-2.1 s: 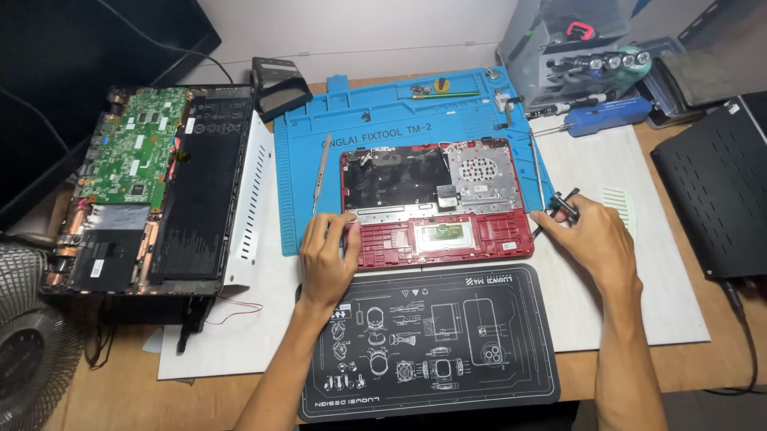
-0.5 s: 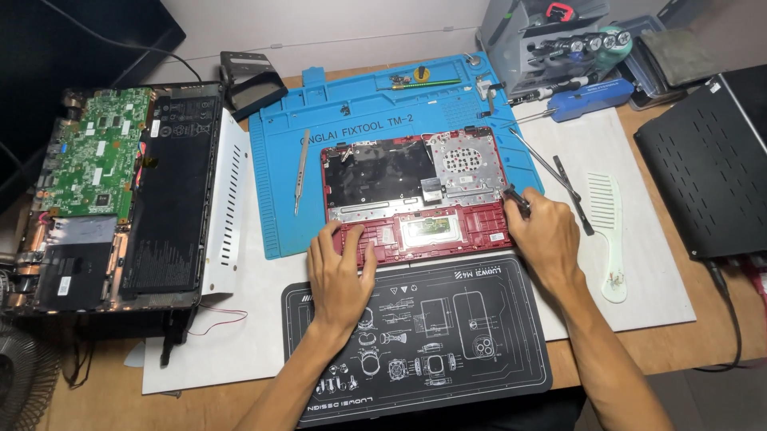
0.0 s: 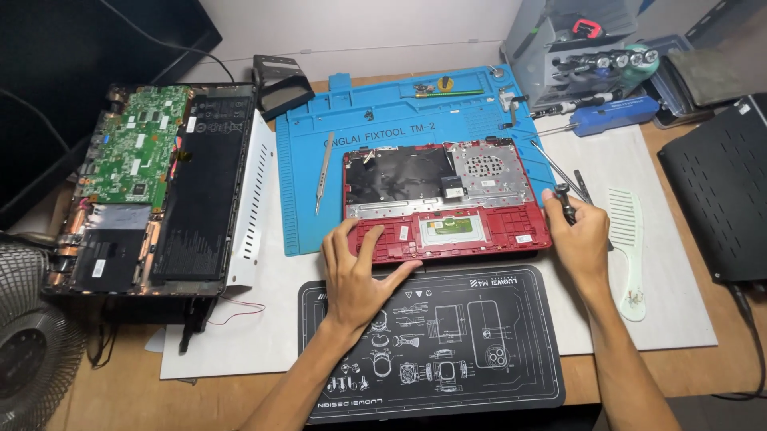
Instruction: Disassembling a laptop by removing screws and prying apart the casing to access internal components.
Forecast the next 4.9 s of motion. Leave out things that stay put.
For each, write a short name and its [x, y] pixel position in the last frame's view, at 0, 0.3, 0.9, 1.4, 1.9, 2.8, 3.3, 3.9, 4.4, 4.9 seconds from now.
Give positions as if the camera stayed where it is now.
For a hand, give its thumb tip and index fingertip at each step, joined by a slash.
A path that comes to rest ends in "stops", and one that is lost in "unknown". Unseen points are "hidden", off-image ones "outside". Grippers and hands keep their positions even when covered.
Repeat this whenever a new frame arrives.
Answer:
red laptop palmrest with keyboard: [443, 201] [443, 201] [440, 202] [441, 200] [449, 175] [438, 206] [443, 204] [450, 153] [445, 119] [441, 104]
Acer laptop screen assembly: hidden hidden hidden hidden [466, 231] hidden hidden [438, 217] [439, 205] [441, 204]
precision screwdriver with silver cap: [566, 205] [565, 205] [568, 237] [440, 292] [436, 282] [503, 289] [568, 202] [603, 152] [587, 111] [580, 88]
left hand: [415, 260]/[381, 231] [412, 262]/[378, 231] [415, 257]/[376, 231] [402, 254]/[378, 230] [404, 205]/[369, 187] [399, 264]/[395, 260] [404, 264]/[397, 257] [383, 168]/[319, 135] [347, 140]/[345, 138] [346, 131]/[347, 142]
right hand: [548, 194]/[555, 232] [546, 194]/[556, 236] [555, 220]/[571, 254] [438, 272]/[437, 266] [437, 265]/[434, 254] [492, 261]/[484, 253] [555, 197]/[541, 193] [565, 142]/[558, 137] [558, 103]/[562, 111] [551, 78]/[564, 88]

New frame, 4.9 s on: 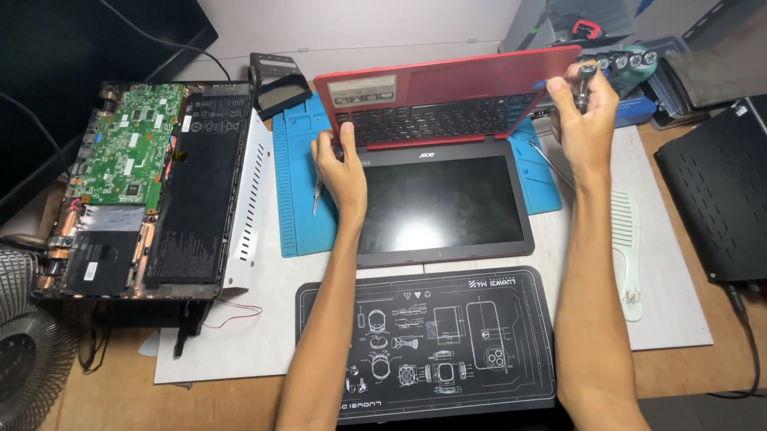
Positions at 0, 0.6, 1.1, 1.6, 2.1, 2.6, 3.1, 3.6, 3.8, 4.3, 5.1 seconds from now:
red laptop palmrest with keyboard: [443, 102] [446, 118] [454, 148] [437, 208] stops
precision screwdriver with silver cap: [584, 87] [613, 99] [588, 129] [546, 241] [537, 249] [537, 247] [539, 248] [544, 252] stops
left hand: [346, 128]/[347, 139] [348, 134]/[348, 133] [304, 139]/[354, 138] [368, 123]/[369, 124] [450, 150]/[455, 147] [454, 147]/[460, 145] [482, 122]/[483, 127] [485, 129]/[486, 129] [491, 126]/[492, 126] [492, 126]/[493, 128] [487, 137]/[482, 140]
right hand: [554, 77]/[567, 88] [568, 113]/[579, 114] [552, 152]/[549, 139] [530, 241]/[523, 221] [543, 248]/[524, 227] [537, 245]/[523, 226] stops

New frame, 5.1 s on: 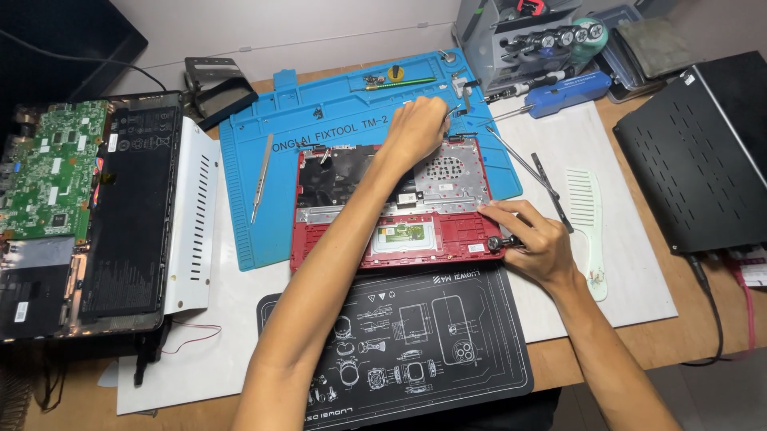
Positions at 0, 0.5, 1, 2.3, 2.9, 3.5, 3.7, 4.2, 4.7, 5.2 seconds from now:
red laptop palmrest with keyboard: [395, 206] [392, 205] [397, 192] [398, 144] [400, 123] [407, 138] [393, 121] [385, 190] [345, 271] [350, 278]
Acer laptop screen assembly: hidden hidden [436, 247] [398, 212] [402, 213] [400, 213] [422, 192] stops
precision screwdriver with silver cap: [503, 243] [505, 240] [528, 217] [557, 137] [558, 119] [561, 139] [560, 112] [542, 245] [515, 302] [492, 350]
left hand: [441, 126]/[437, 129] [480, 149]/[461, 120] [413, 290]/[418, 256] [281, 182]/[268, 159] [282, 149]/[293, 145] [276, 155]/[298, 172] [273, 149]/[293, 157] [273, 184]/[285, 163] [292, 289]/[315, 264] [306, 291]/[312, 281]
right hand: [497, 231]/[483, 212] [510, 228]/[488, 204] [519, 209]/[501, 195] [520, 123]/[520, 130] [519, 105]/[528, 117] [535, 116]/[528, 124] [520, 95]/[534, 116] [514, 219]/[510, 218] [439, 344]/[428, 339] [466, 336]/[471, 318]

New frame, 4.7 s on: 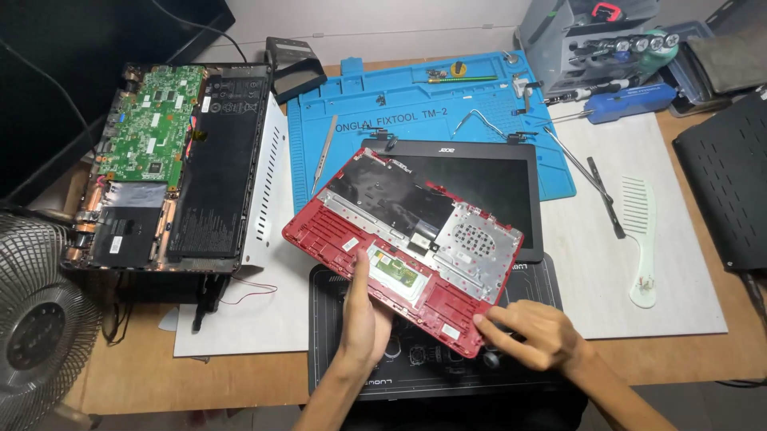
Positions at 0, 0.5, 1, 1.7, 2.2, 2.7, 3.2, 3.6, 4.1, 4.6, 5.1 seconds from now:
red laptop palmrest with keyboard: [405, 245] [406, 254] [406, 254] [406, 251] [404, 252] [403, 251] [405, 254] [407, 258] [410, 263] [412, 270] [455, 250]
Acer laptop screen assembly: [473, 186] [473, 186] [473, 186] [473, 186] [473, 186] [473, 186] [473, 186] [472, 186] [484, 199] [507, 231] [573, 267]
precision screwdriver with silver cap: [573, 290] [541, 337] [632, 240] [624, 189] [601, 184] [608, 205] [644, 180] [545, 141] [585, 159] [628, 234] [693, 308]
thin metal pry tool: [578, 164] [578, 164] [578, 164] [576, 158] [581, 163] [589, 174] [635, 157] [642, 181] stops
black flat pry tool: [605, 198] [605, 198] [605, 198] [624, 171] [608, 165] [608, 176] [648, 161] [652, 188] stops
pale green comb: [640, 238] [640, 238] [640, 238] [665, 161] [660, 201] [660, 201] [667, 160] [696, 191] stops
left hand: [360, 253]/[372, 239] [370, 258]/[365, 255] [371, 259]/[382, 245] [371, 261]/[365, 258] [369, 263]/[362, 263] [367, 263]/[365, 260] [369, 262]/[378, 249] [370, 262]/[367, 254] [369, 264]/[371, 250] [368, 263]/[374, 251] [412, 227]/[427, 217]
right hand: [489, 325]/[480, 318] [517, 320]/[521, 306] [603, 235]/[621, 241] [602, 188]/[608, 174] [594, 190]/[602, 198] [601, 207]/[609, 208] [630, 185]/[647, 183] [529, 141]/[526, 131] [559, 152]/[560, 157] [589, 224]/[603, 236] [661, 280]/[680, 305]

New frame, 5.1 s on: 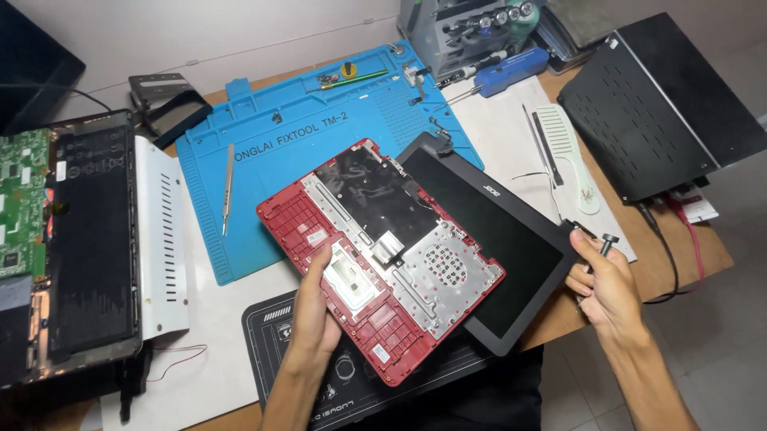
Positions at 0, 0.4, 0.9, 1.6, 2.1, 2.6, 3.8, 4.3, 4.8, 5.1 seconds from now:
red laptop palmrest with keyboard: [379, 257] [375, 233] [362, 231] [358, 207] [355, 206] [349, 193] [353, 192] [353, 192] [353, 193] [350, 199]
Acer laptop screen assembly: [497, 239] [528, 204] [532, 183] [531, 178] [529, 176] [522, 178] stops
precision screwdriver with silver cap: [603, 251] [661, 263] [650, 250] [660, 230] [641, 216] [570, 167] [328, 133] [328, 134] [328, 130] [330, 147]
left hand: [328, 247]/[345, 230] [328, 221]/[348, 214] [321, 214]/[340, 211] [305, 178]/[331, 182] [307, 184]/[320, 177] [303, 164]/[315, 164] [313, 176]/[313, 170] stops
right hand: [572, 232]/[592, 251] [640, 234]/[645, 245] [632, 217]/[639, 232] [620, 216]/[633, 229] [613, 210]/[631, 223] [558, 171]/[547, 182] [320, 155]/[328, 138] [321, 154]/[328, 139] [320, 149]/[334, 140] [324, 150]/[337, 147]

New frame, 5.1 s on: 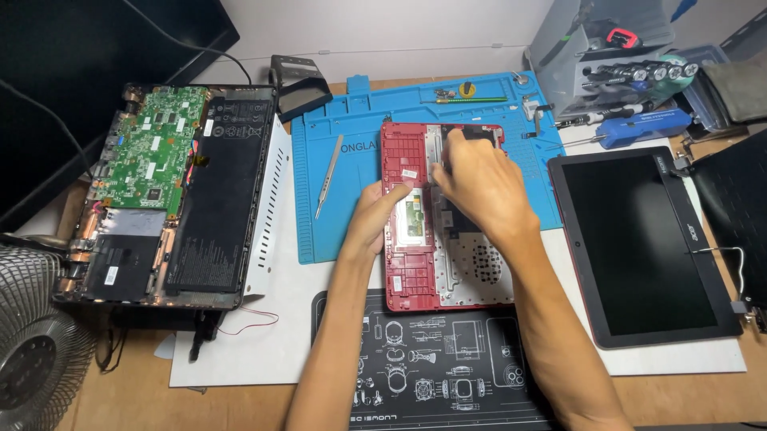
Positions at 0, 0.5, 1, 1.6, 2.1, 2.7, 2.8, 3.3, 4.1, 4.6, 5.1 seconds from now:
right hand: [440, 164]/[453, 164] [440, 187]/[440, 173] [431, 191]/[421, 152] [418, 179]/[414, 112] [440, 173]/[446, 169] [439, 177]/[436, 163] [436, 191]/[430, 162] [439, 171]/[444, 157] [441, 186]/[433, 151] [441, 173]/[438, 154] [434, 181]/[433, 156]

